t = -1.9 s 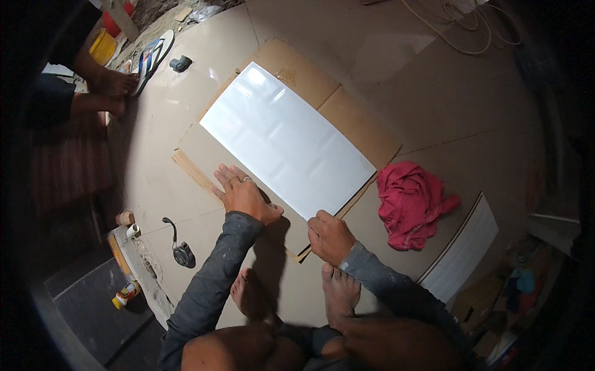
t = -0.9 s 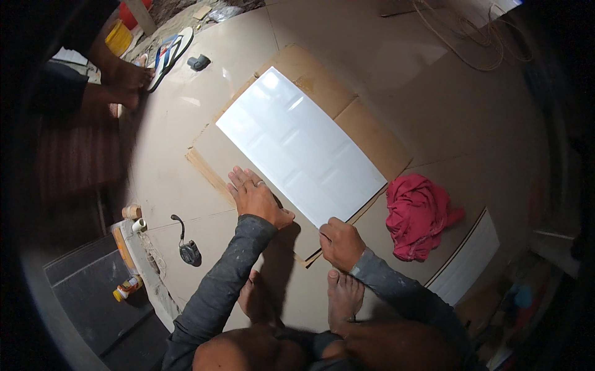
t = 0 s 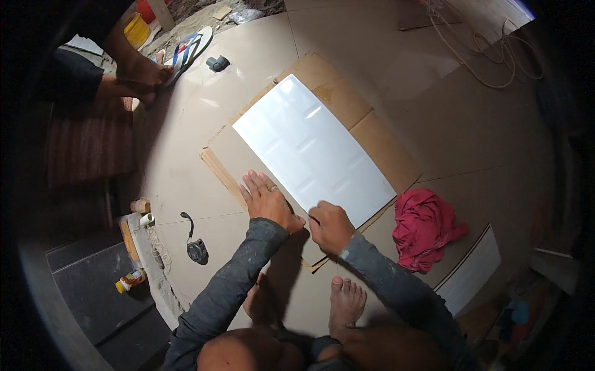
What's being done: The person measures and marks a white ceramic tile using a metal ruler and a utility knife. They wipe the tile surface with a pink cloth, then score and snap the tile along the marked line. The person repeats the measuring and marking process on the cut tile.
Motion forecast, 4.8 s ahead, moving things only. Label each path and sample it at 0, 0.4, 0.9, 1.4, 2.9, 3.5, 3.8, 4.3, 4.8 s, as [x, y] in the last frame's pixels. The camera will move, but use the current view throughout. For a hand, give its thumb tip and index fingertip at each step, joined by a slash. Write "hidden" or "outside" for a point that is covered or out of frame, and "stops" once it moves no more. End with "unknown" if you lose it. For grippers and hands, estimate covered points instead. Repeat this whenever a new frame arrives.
thin marking pen: [313, 220] [316, 201] [307, 209] [306, 205] [281, 176] [273, 163] [269, 159] [259, 150] [253, 145]
left hand: [294, 220]/[259, 179] [298, 222]/[259, 180] [296, 216]/[259, 178] [294, 216]/[261, 175] [296, 220]/[261, 177] [300, 223]/[268, 187] [301, 223]/[273, 200] stops
right hand: [311, 217]/[313, 218] [314, 203]/[316, 201] [307, 211]/[310, 211] [301, 205]/[305, 204] [278, 180]/[283, 179] [268, 165]/[272, 164] [263, 159]/[267, 156] [256, 151]/[259, 151] [251, 147]/[254, 146]

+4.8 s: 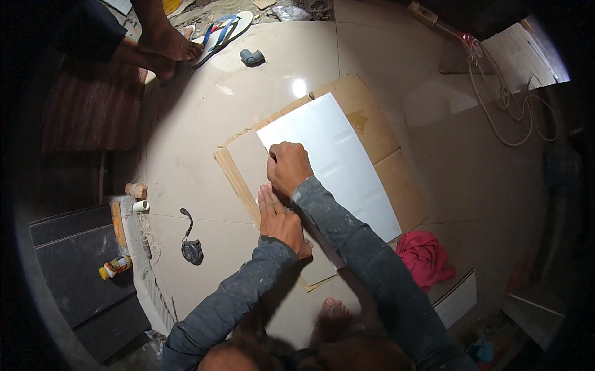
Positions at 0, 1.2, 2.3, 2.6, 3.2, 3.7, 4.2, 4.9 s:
thin marking pen: [272, 155] [265, 141] [305, 214] [346, 285] [272, 131] [267, 138] [355, 291] [337, 267]
left hand: [300, 240]/[282, 211] [300, 239]/[279, 209] [297, 237]/[271, 188] [296, 240]/[270, 191] [304, 241]/[276, 191] [302, 239]/[276, 190] [300, 237]/[271, 187] [257, 136]/[241, 116]
right hand: [270, 157]/[273, 156] [264, 146]/[266, 146] [306, 220]/[309, 220] [344, 283]/[349, 285] [273, 136]/[274, 134] [271, 146]/[272, 146] [354, 289]/[358, 288] [317, 267]/[327, 271]

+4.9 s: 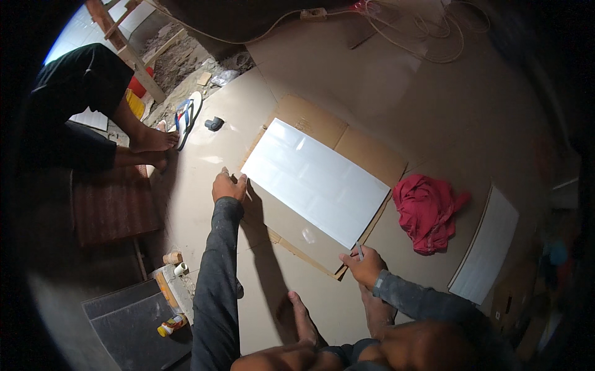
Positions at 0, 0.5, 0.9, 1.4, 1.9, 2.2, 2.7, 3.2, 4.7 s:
beige tile strip: [290, 227] [285, 233] [303, 238] [336, 132] [345, 133] [342, 132] [343, 135] [347, 133] [347, 133]
thin marking pen: [359, 250] [357, 266] [371, 265] [392, 155] [386, 142] [387, 144] [391, 145] [378, 179] [372, 187]
pink cloth: [427, 211] [427, 211] [427, 211] [427, 211] [427, 211] [427, 211] [427, 211] [427, 211] [360, 191]
left hand: [245, 177]/[227, 169] [238, 192]/[230, 188] [247, 182]/[244, 183] [270, 117]/[247, 111] [358, 232]/[349, 203] [297, 191]/[282, 170] [325, 218]/[304, 195] [351, 248]/[342, 222] [353, 258]/[331, 226]
right hand: [341, 257]/[354, 258] [342, 272]/[349, 272] [355, 274]/[369, 272] [376, 151]/[386, 160] [378, 139]/[380, 138] [379, 140]/[386, 143] [388, 143]/[392, 139] [368, 181]/[376, 170] [372, 193]/[378, 179]

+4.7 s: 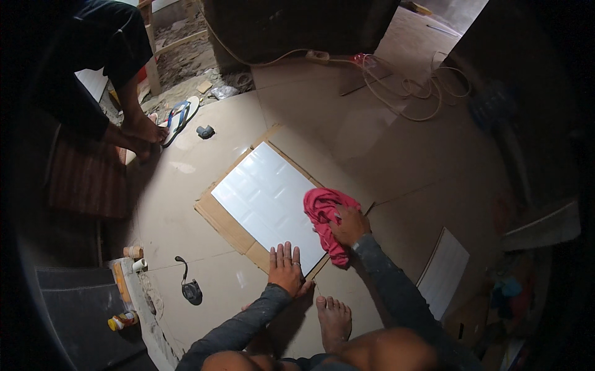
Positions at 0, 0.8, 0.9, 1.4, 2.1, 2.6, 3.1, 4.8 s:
white ceramic tile: [273, 206] [275, 207] [275, 207] [271, 220] [459, 281] [455, 221] [465, 241] [434, 275]
thin marking pen: [336, 218] [327, 219] [330, 213] [312, 212] [449, 315] [445, 298] hidden [436, 287]
pink cloth: [327, 218] [392, 261] stops
left hand: [311, 280]/[294, 248] [285, 263]/[280, 261] [280, 255]/[282, 256] [247, 252]/[246, 248] [415, 294]/[405, 290] [417, 197]/[409, 197] [503, 190]/[498, 172] [408, 271]/[402, 262]
right hand: [335, 223]/[342, 212] [316, 222]/[336, 205] [317, 219]/[338, 203] [306, 211]/[320, 221] [450, 304]/[442, 317] [447, 286]/[444, 296] [506, 262]/[517, 247] [439, 282]/[435, 286]

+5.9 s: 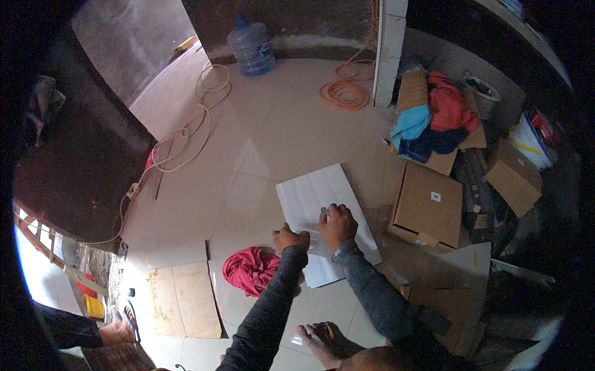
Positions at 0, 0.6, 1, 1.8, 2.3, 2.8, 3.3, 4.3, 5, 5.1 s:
thin marking pen: [324, 214] [305, 264] hidden hidden [121, 359] hidden hidden hidden hidden hidden
pink cloth: [250, 270] [250, 270] [263, 282] [170, 295] [188, 270] hidden hidden [164, 287] [137, 267] [137, 264]
white tile with brown back: hidden [116, 366] [116, 366] [116, 366] [116, 366] [114, 360] [115, 362] outside [118, 318] [117, 313]
left hand: [303, 233]/[288, 227] [244, 321]/[246, 301] [243, 335]/[225, 316] [263, 332]/[248, 317] [123, 357]/[119, 356] [108, 365]/[107, 368] [100, 364]/[101, 370] unknown
right hand: [323, 216]/[331, 212] [297, 273]/[304, 251] [273, 288]/[267, 260] [177, 296]/[168, 283] [203, 266]/[185, 258] [199, 290]/[190, 273] [185, 342]/[180, 330] outside [130, 246]/[127, 252] [131, 244]/[128, 251]

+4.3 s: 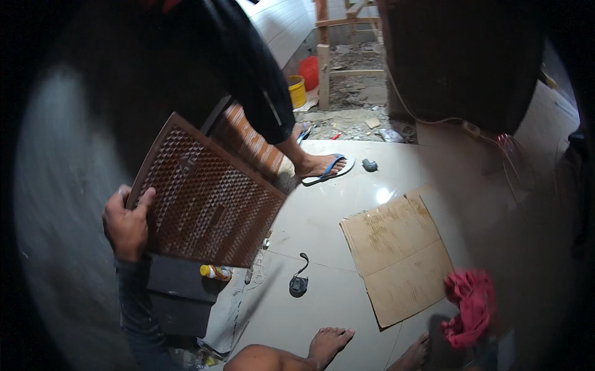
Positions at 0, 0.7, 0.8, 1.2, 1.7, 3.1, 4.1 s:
pink cloth: [469, 306] [456, 226] [460, 227] [461, 216] [431, 230] [464, 322] [504, 295]
white tile with brown back: [205, 199] [378, 211] [385, 208] [376, 222] [356, 206] [357, 201] [404, 252]
left hand: [148, 190]/[138, 203] [347, 192]/[312, 191] [354, 194]/[323, 190] [367, 207]/[343, 194] [331, 227]/[274, 224] [353, 203]/[307, 200] [441, 258]/[446, 255]
right hand: [302, 324]/[295, 316] [479, 207]/[461, 193] [482, 210]/[464, 195] [478, 215]/[466, 197] [434, 229]/[429, 217] outside outside

